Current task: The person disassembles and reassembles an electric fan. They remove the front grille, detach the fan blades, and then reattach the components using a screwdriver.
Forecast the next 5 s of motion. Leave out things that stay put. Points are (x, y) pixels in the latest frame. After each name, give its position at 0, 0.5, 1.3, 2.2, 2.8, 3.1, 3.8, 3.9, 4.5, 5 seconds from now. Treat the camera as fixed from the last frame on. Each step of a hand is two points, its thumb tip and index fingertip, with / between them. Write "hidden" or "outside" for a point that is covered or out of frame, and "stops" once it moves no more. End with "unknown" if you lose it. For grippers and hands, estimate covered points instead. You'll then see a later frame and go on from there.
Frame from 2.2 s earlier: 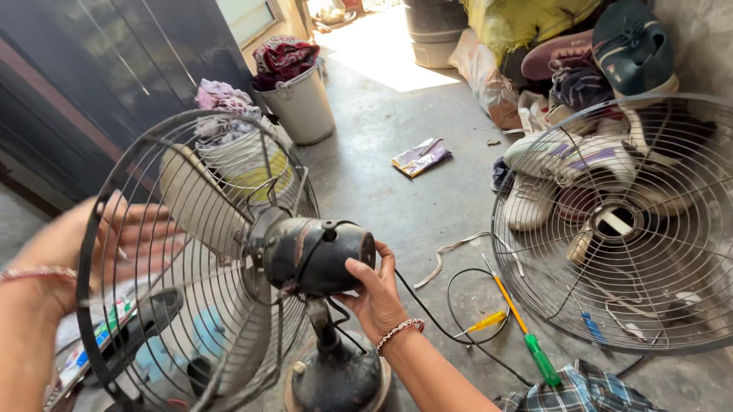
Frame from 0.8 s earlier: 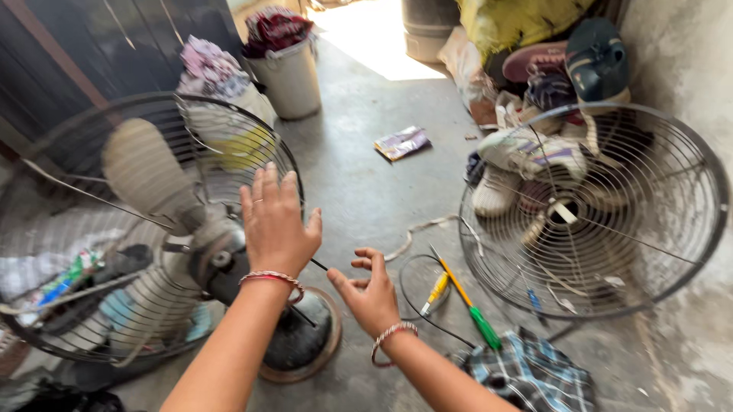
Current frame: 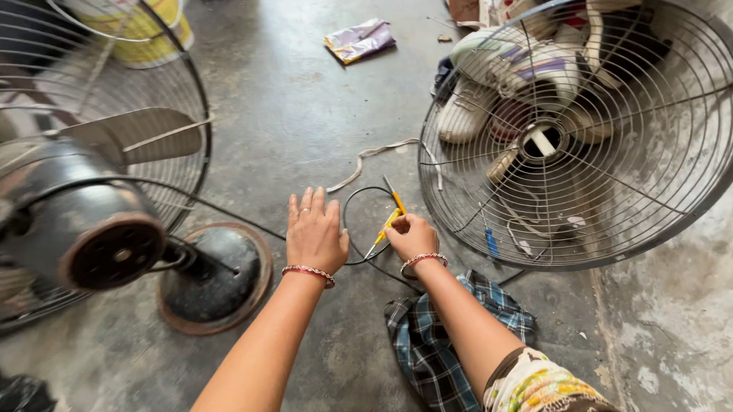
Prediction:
black table fan: (74, 206) (74, 206) (74, 206) (74, 206) (76, 187) (90, 184) (126, 177) (128, 186) (110, 209) (50, 195)
long screwdriver with green handle and yellow shaft: (407, 220) (418, 233) (415, 236) (347, 211) outside outside (288, 2) (302, 15) (280, 78) (247, 77)
black power cord: (349, 261) (359, 259) (331, 280) (144, 327) stops
left hand: (343, 234)/(331, 206) (366, 250)/(329, 222) (318, 258)/(322, 259) (255, 214)/(250, 197) outside outside outside outside (47, 146)/outside outside
right hand: (387, 229)/(396, 225) (411, 242)/(422, 228) (411, 238)/(420, 230) (339, 214)/(342, 207) (58, 11)/outside outside (225, 55)/(271, 13) (233, 59)/(286, 19) (200, 114)/(277, 85) (172, 77)/(117, 66)

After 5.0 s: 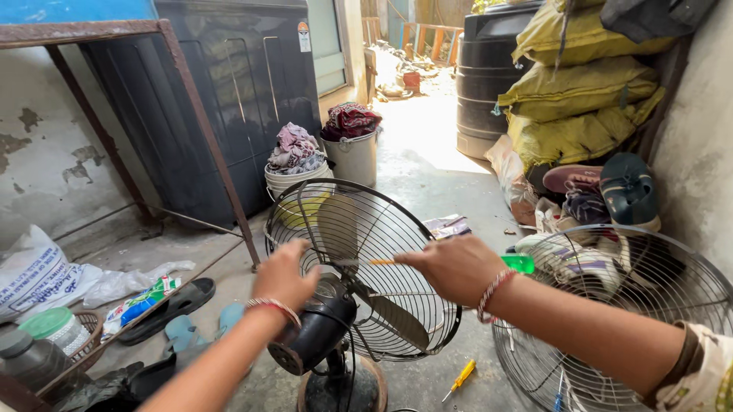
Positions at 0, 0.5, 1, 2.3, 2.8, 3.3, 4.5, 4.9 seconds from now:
long screwdriver with green handle and yellow shaft: (441, 262) (441, 284) (440, 286) (436, 286) (436, 285) (436, 286) (422, 268) (413, 261)
left hand: (320, 264)/(308, 241) (346, 305)/(341, 289) (348, 304)/(341, 293) (345, 303)/(340, 296) (346, 301)/(341, 294) (344, 301)/(341, 297) (356, 296)/(352, 292) (355, 295)/(351, 293)
right hand: (422, 261)/(397, 254) (432, 291)/(406, 282) (430, 295)/(405, 282) (426, 296)/(404, 282) (425, 296)/(404, 282) (421, 297)/(403, 282) (402, 283)/(403, 270) (449, 262)/(429, 246)

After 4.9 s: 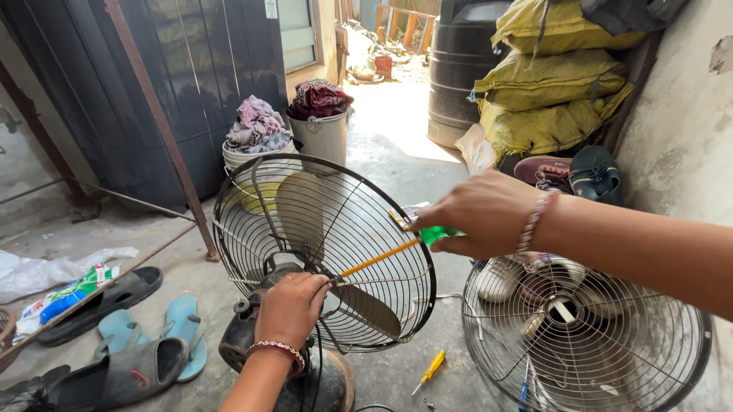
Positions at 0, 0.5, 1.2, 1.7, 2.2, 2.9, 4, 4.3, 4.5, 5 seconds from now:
long screwdriver with green handle and yellow shaft: (395, 251) (402, 266) (391, 258) (391, 268) (386, 271) (382, 266) (380, 265) (390, 259) (394, 258) (387, 258)
right hand: (434, 252)/(411, 234) (421, 275)/(442, 266) (409, 264)/(426, 251) (406, 271)/(411, 249) (419, 278)/(409, 257) (419, 269)/(414, 254) (416, 269)/(398, 246) (410, 267)/(395, 233) (412, 262)/(417, 251) (398, 263)/(415, 250)

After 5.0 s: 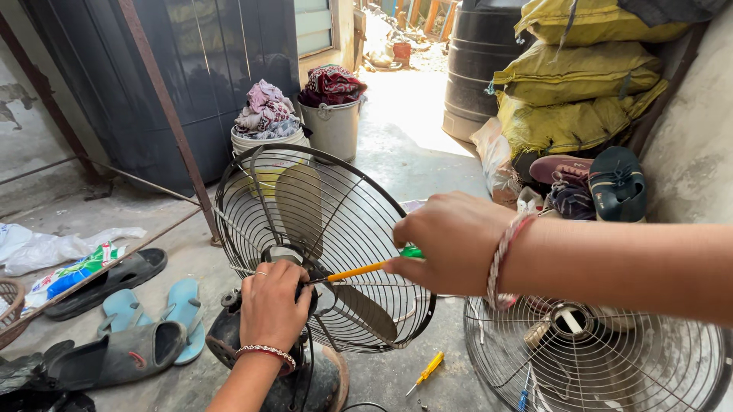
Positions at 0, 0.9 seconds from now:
right hand: (388, 272)/(409, 258) (404, 283)/(416, 258)

